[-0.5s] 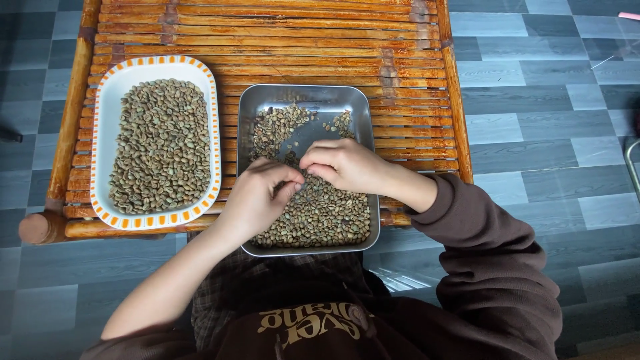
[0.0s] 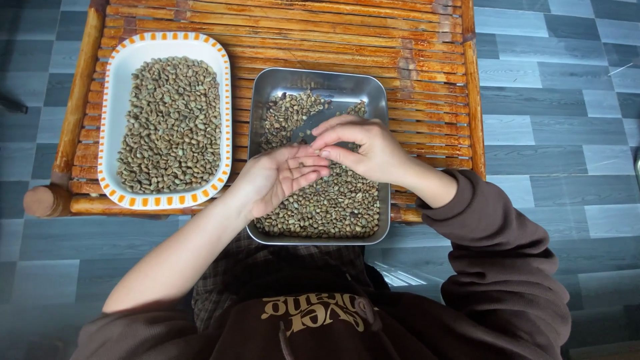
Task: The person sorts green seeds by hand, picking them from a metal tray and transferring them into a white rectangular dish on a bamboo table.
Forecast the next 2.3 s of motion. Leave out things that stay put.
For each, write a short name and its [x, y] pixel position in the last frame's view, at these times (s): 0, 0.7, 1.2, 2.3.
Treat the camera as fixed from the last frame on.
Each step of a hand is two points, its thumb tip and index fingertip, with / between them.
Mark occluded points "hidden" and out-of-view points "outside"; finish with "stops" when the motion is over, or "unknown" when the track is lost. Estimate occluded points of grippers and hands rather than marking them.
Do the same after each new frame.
left hand: [295, 147]/[318, 151] [250, 152]/[247, 146] [312, 211]/[316, 204] [292, 168]/[306, 158]
right hand: [325, 152]/[315, 148] [322, 181]/[317, 172] [325, 164]/[328, 165] [333, 175]/[325, 175]

